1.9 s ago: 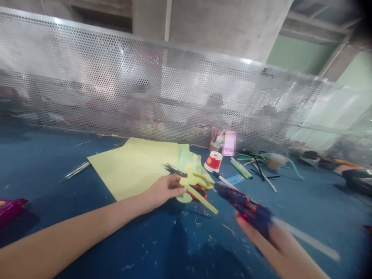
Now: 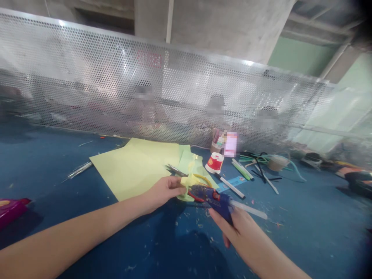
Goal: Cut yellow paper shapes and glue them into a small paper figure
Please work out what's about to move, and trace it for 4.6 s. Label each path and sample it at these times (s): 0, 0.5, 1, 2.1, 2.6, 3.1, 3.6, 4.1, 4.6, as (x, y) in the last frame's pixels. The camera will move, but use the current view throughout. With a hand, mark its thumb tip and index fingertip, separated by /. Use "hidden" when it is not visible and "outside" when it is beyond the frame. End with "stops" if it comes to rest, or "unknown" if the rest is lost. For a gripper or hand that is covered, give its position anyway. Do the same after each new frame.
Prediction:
small yellow paper figure: (188, 181) (187, 180) (188, 180) (188, 180) (186, 180) (189, 182) (188, 183) (183, 177) (181, 169)
blue hot glue gun: (216, 202) (217, 203) (217, 203) (275, 226) (271, 221) (265, 227) stops
narrow yellow paper strip: hidden hidden hidden (202, 195) (203, 201) (201, 201) (200, 202) (199, 195) (196, 187)
left hand: (188, 190)/(193, 184) (188, 191)/(193, 184) (188, 190)/(191, 183) (187, 190)/(191, 180) (186, 188)/(185, 178) (188, 193)/(188, 185) (187, 193)/(188, 181) (183, 187)/(182, 178) (183, 180)/(180, 172)
right hand: (211, 209)/(207, 209) (210, 210)/(205, 207) (210, 211)/(205, 205) (277, 235)/(269, 224) (254, 216)/(252, 206) (193, 192)/(191, 193) (197, 201)/(193, 202) (215, 184)/(213, 184) (203, 188)/(200, 186)

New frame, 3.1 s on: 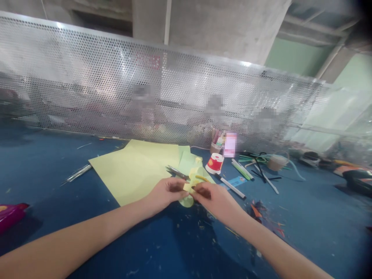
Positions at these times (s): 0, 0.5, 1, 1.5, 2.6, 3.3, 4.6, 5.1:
small yellow paper figure: (191, 184) (190, 185) (184, 179) (182, 171) (172, 150) (181, 156) (172, 153) (179, 160)
red and yellow scissors: (194, 179) (194, 179) (194, 179) (196, 185) (214, 191) (217, 191) hidden (196, 185)
narrow yellow paper strip: (203, 203) (201, 204) (200, 197) (197, 189) (193, 158) (206, 173) hidden hidden
left hand: (189, 195)/(189, 186) (188, 194)/(189, 183) (185, 189)/(183, 180) (184, 182)/(181, 173) (176, 160)/(177, 154) (184, 168)/(187, 161) (179, 165)/(180, 158) (180, 172)/(179, 163)
right hand: (195, 193)/(193, 195) (199, 202)/(195, 204) (217, 185)/(214, 185) (204, 189)/(201, 188) (209, 212)/(220, 199) (213, 213)/(225, 200) unknown

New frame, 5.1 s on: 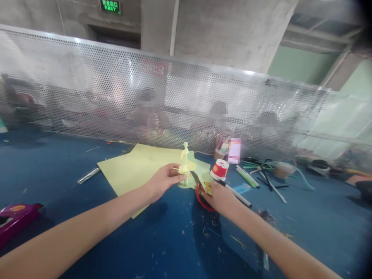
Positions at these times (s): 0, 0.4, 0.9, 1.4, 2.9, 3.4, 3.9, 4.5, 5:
small yellow paper figure: (185, 166) (189, 174) (190, 179) (194, 180) (196, 181) (191, 181) (190, 177) (192, 171) (190, 173)
blue hot glue gun: (273, 232) (273, 232) (279, 212) (235, 210) (231, 210) hidden hidden (284, 229) (284, 229)
left hand: (187, 178)/(185, 169) (190, 186)/(189, 177) (192, 188)/(189, 180) (195, 193)/(194, 184) (197, 195)/(196, 187) (194, 191)/(190, 184) (192, 186)/(187, 178) (193, 186)/(182, 171) (185, 185)/(178, 170)
right hand: (207, 186)/(208, 190) (270, 224)/(273, 224) (268, 221)/(268, 225) (230, 218)/(226, 237) (228, 221)/(229, 240) unknown

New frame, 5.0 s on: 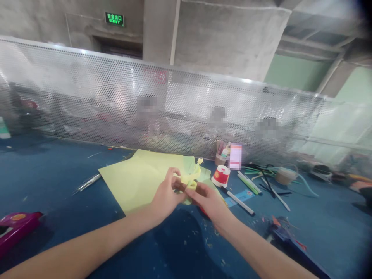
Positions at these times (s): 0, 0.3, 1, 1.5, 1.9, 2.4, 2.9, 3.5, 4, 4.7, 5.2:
small yellow paper figure: (192, 181) (193, 175) (204, 148) (202, 156) (199, 155) (196, 153) stops
red and yellow scissors: (206, 208) (206, 208) (206, 208) (206, 208) (206, 208) (206, 208) (207, 198) (218, 185) (220, 182) (222, 178) (229, 177)
large yellow paper sheet: (138, 186) (138, 186) (138, 186) (138, 186) (138, 186) (138, 186) (138, 186) (135, 184) (146, 193) stops
left hand: (187, 193)/(180, 178) (189, 190)/(182, 175) (178, 189)/(181, 190) (178, 189)/(181, 189) (178, 189)/(181, 190) (179, 190)/(181, 192) (178, 195)/(179, 192) (177, 193)/(174, 199) (191, 199)/(190, 199) (216, 182)/(213, 180) (219, 176)/(221, 179)
right hand: (186, 189)/(185, 186) (190, 183)/(189, 182) (201, 148)/(202, 148) (200, 156)/(201, 154) unknown

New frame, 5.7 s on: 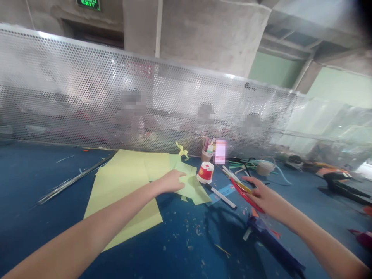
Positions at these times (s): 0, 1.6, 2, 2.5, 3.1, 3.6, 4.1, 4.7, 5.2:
red and yellow scissors: (241, 190) hidden (213, 183) stops
large yellow paper sheet: (120, 201) (113, 203) (127, 237) (137, 252) (140, 248) (140, 252) stops
light green paper piece: (186, 178) (186, 178) (186, 178) (186, 178) (181, 173) (177, 171) stops
red and white paper cup: (205, 173) (205, 173) (205, 173) (205, 173) (205, 173) (205, 173) (203, 169) (184, 205) (182, 205)
left hand: (183, 186)/(187, 177) (153, 236)/(148, 222) (170, 277)/(177, 256) (172, 253)/(171, 236) (178, 239)/(178, 225) (184, 249)/(189, 219) (172, 213)/(175, 207) (176, 210)/(175, 192) (181, 217)/(180, 193)

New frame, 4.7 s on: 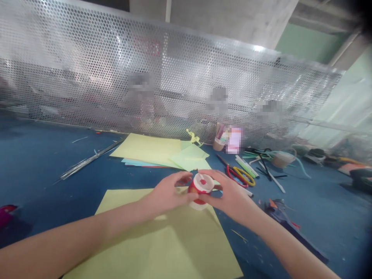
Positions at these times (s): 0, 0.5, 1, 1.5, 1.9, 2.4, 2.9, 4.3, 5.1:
white marker with black cap: (244, 190) (244, 190) (244, 190) (244, 190) (244, 190) (239, 184) (235, 178) (249, 197) (245, 201)
left hand: (198, 194)/(195, 177) (203, 202)/(199, 178) (203, 203)/(200, 180) (203, 195)/(197, 170) (200, 202)/(192, 174) (198, 201)/(192, 176) (196, 201)/(192, 177) (209, 203)/(203, 178) (205, 200)/(198, 174)
right hand: (202, 194)/(198, 173) (228, 167)/(225, 164) (237, 166)/(234, 166) (265, 155)/(260, 154) (234, 181)/(233, 180) (230, 167)/(227, 166) (226, 173)/(224, 176) (235, 182)/(233, 190) (234, 188)/(241, 201)

